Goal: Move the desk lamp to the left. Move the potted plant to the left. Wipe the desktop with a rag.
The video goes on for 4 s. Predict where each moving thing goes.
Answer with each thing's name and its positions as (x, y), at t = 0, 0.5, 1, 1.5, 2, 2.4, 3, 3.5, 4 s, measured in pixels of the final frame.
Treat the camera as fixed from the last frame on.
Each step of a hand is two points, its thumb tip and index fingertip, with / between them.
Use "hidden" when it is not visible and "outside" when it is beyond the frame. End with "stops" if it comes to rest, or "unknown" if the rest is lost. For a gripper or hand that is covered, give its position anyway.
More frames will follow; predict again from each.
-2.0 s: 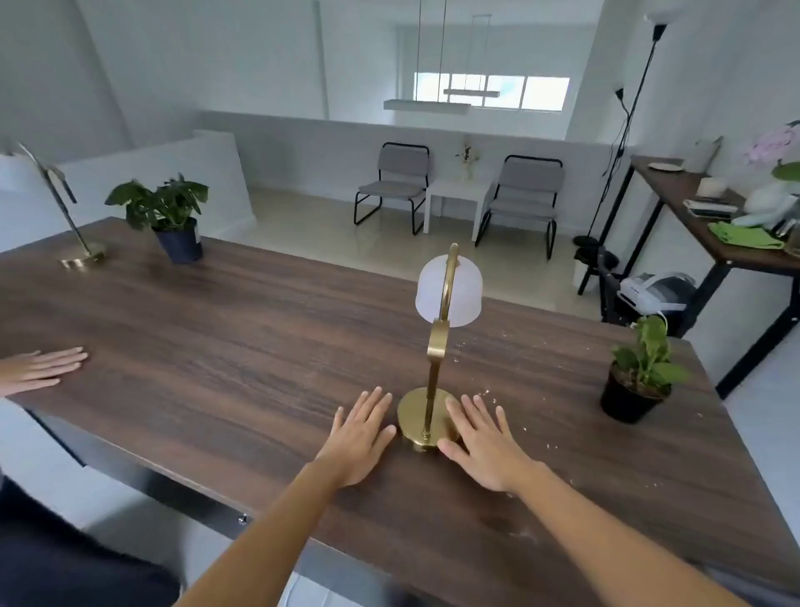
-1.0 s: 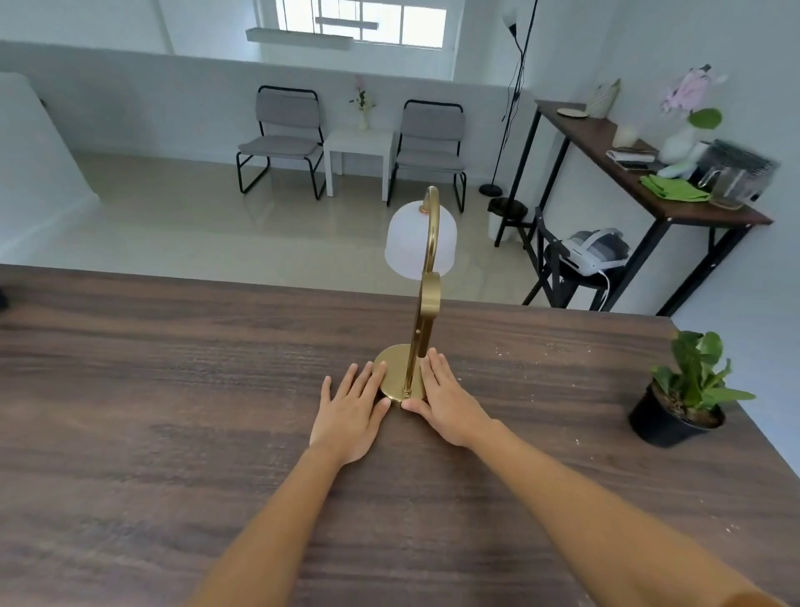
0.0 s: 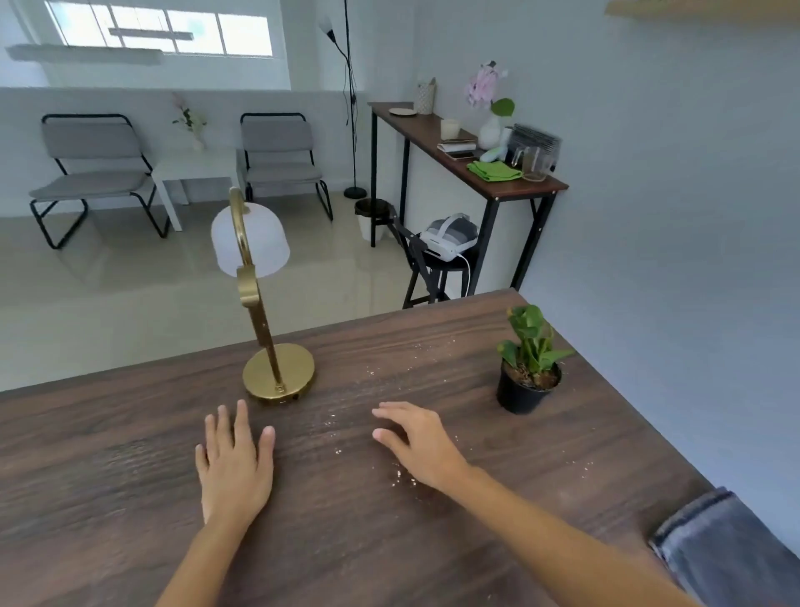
small green plant in black pot: (529, 363) (532, 366) (447, 310) (351, 308) stops
dark grey folded rag: (731, 557) (731, 557) (731, 557) (731, 557) (731, 557) (747, 569) outside (521, 493) (534, 409)
left hand: (265, 429)/(237, 404) (522, 407)/(502, 382) (446, 342)/(427, 320) (347, 352)/(331, 321) (330, 421)/(313, 388) (321, 537)/(283, 512) (325, 536)/(289, 504) (327, 530)/(290, 496) (323, 485)/(284, 463)
right hand: (376, 431)/(375, 412) (545, 405)/(550, 376) (462, 341)/(458, 321) (379, 341)/(369, 320) (500, 407)/(481, 380) (702, 566)/(689, 513) outside/(547, 569) (477, 523)/(472, 468) (494, 405)/(500, 376)

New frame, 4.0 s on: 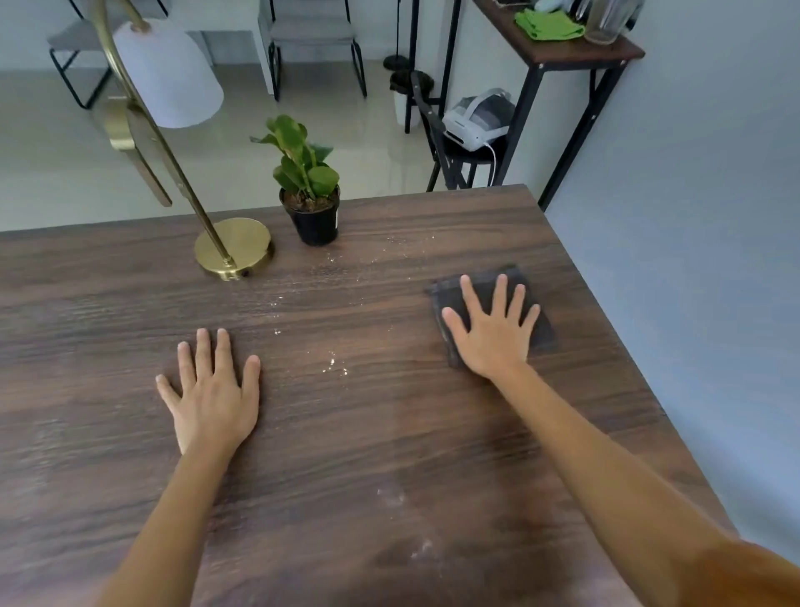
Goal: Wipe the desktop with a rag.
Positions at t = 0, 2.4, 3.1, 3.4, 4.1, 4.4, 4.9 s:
dark grey folded rag: (489, 318) (615, 401) (603, 399) (534, 262) (442, 276) (398, 284) (467, 298)
left hand: (251, 359)/(219, 334) (257, 352)/(231, 329) (254, 355)/(228, 331) (254, 355)/(225, 328) (249, 353)/(221, 323) (253, 326)/(218, 293) (324, 229)/(264, 191)
right hand: (449, 308)/(469, 279) (574, 386)/(580, 347) (566, 390)/(593, 358) (498, 245)/(527, 224) (414, 271)/(405, 247) (363, 282)/(363, 254) (430, 293)/(440, 258)

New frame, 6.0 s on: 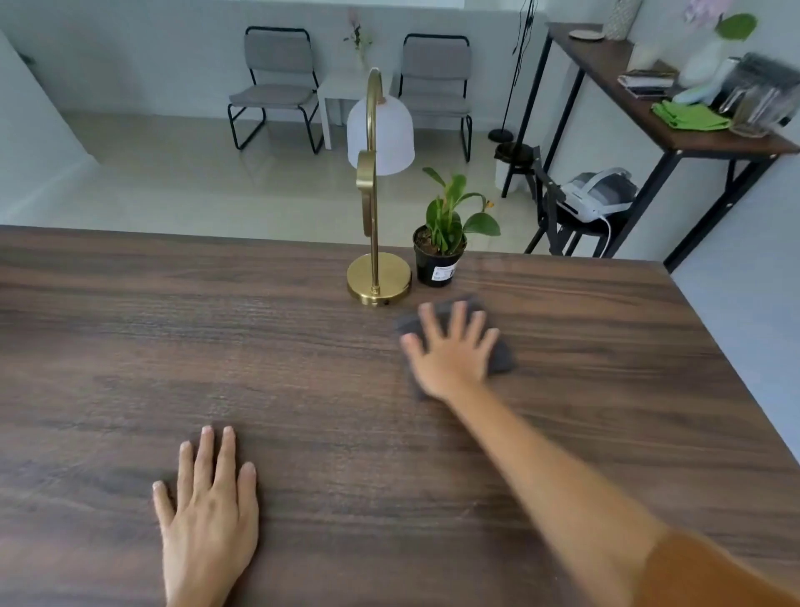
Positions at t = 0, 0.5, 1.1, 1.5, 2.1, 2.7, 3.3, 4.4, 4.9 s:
dark grey folded rag: (455, 345) (635, 409) (777, 586) outside outside outside (593, 539) (440, 441) (387, 450)
left hand: (250, 470)/(229, 433) (244, 470)/(227, 436) (245, 473)/(228, 437) (254, 471)/(236, 436) (306, 473)/(296, 432) (316, 474)/(302, 430) (282, 455)/(270, 416) (264, 453)/(253, 416) (265, 453)/(255, 417)
right hand: (410, 331)/(431, 304) (593, 365)/(626, 356) (717, 510)/(770, 505) outside outside outside (544, 554)/(541, 483) (415, 453)/(396, 409) (357, 474)/(344, 425)

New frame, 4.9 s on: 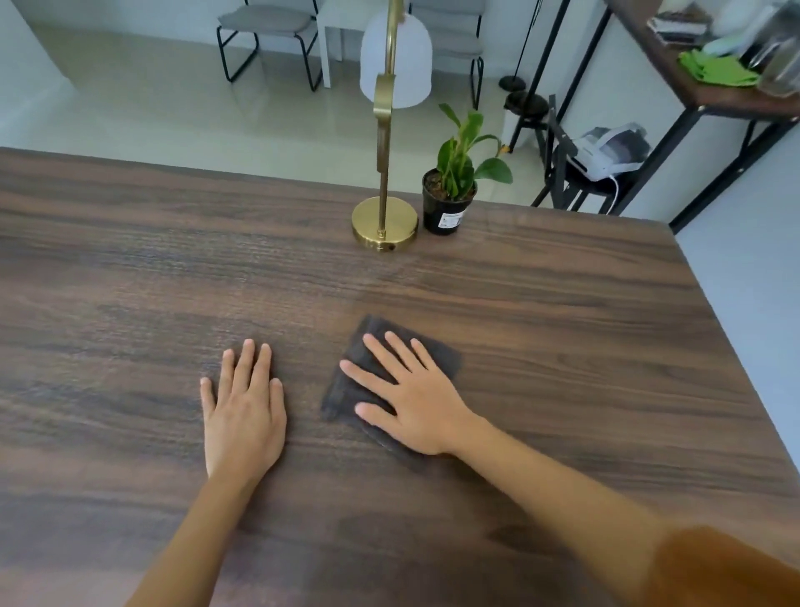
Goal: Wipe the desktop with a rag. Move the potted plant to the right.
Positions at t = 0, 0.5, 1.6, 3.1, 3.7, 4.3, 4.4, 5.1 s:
small green plant in black pot: (454, 178) (454, 178) (454, 178) (454, 178) (454, 178) (454, 178) (454, 178) (503, 175)
dark grey folded rag: (390, 386) (369, 423) (404, 509) (620, 245) (709, 492) (722, 561) stops
left hand: (273, 383)/(262, 350) (272, 383)/(263, 351) (315, 367)/(305, 331) (399, 342)/(362, 331) (379, 355)/(360, 325) (446, 313)/(435, 279) (462, 267)/(448, 244) (479, 188)/(479, 173)
right hand: (362, 405)/(349, 361) (316, 442)/(321, 389) (365, 544)/(377, 481) (609, 217)/(622, 206) (690, 455)/(711, 426) (659, 373)/(695, 332) (600, 301)/(605, 275) (520, 193)/(518, 186)

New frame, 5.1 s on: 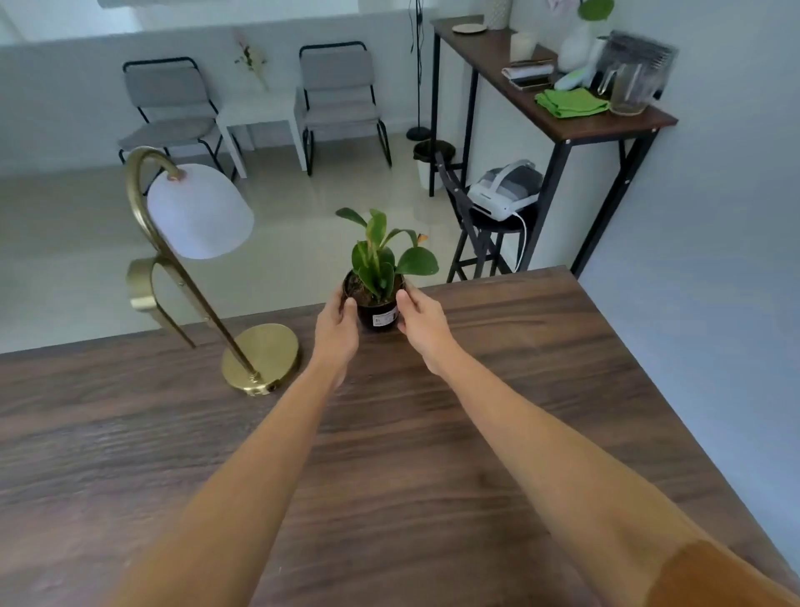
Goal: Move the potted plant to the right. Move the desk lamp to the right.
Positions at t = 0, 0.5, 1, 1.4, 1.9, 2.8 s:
brass desk lamp with white shade: (188, 278) (188, 278) (188, 278) (206, 274) (234, 268) (433, 239)
small green plant in black pot: (378, 275) (553, 268) (563, 266) stops
left hand: (350, 300)/(350, 280) (526, 287)/(519, 266) (443, 345)/(433, 321) (293, 395)/(226, 384) (303, 369)/(252, 347) (432, 343)/(402, 304)
right hand: (398, 291)/(399, 279) (575, 286)/(561, 273) (526, 327)/(516, 322) (287, 335)/(283, 323) (332, 351)/(323, 331) (448, 338)/(467, 319)

